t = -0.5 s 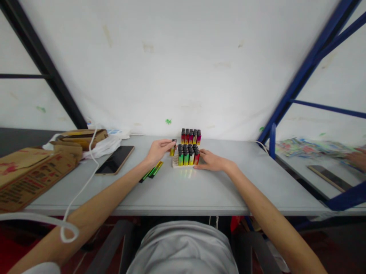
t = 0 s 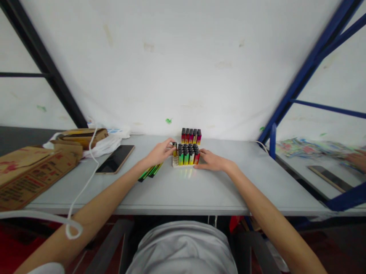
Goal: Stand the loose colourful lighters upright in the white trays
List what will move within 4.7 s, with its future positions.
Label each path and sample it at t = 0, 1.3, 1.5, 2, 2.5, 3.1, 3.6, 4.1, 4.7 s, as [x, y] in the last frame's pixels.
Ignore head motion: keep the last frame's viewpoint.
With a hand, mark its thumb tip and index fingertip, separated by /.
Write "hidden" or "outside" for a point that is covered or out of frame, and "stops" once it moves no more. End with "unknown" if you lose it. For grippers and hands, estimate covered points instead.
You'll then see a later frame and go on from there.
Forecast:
green and yellow lighter: [146, 174] [160, 154] [167, 151] [162, 138] [167, 139] [165, 144] [166, 145] [168, 147] [175, 151]
green and yellow lighter: [156, 170] [156, 170] [156, 170] [156, 170] [156, 170] [156, 170] [156, 170] [156, 170] [157, 162]
left hand: [178, 150]/[176, 147] [164, 162]/[159, 156] [168, 157]/[164, 153] [167, 140]/[165, 134] [174, 140]/[169, 142] [168, 135]/[163, 148] [168, 136]/[165, 148] [176, 142]/[173, 145] [177, 153]/[175, 146]

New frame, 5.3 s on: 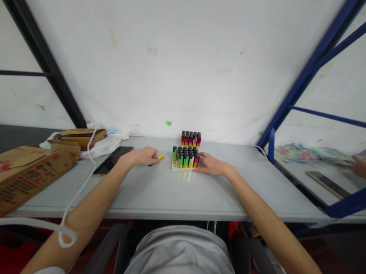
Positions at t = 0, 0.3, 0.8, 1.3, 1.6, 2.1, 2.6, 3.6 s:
green and yellow lighter: [157, 159] [164, 148] [165, 151] [164, 147] [166, 148] [166, 145] [172, 156] [174, 158]
left hand: [162, 162]/[154, 160] [169, 149]/[165, 148] [174, 145]/[172, 147] [166, 141]/[162, 150] [168, 144]/[164, 152] [174, 140]/[170, 142] [177, 152]/[177, 152] [178, 157]/[175, 150]

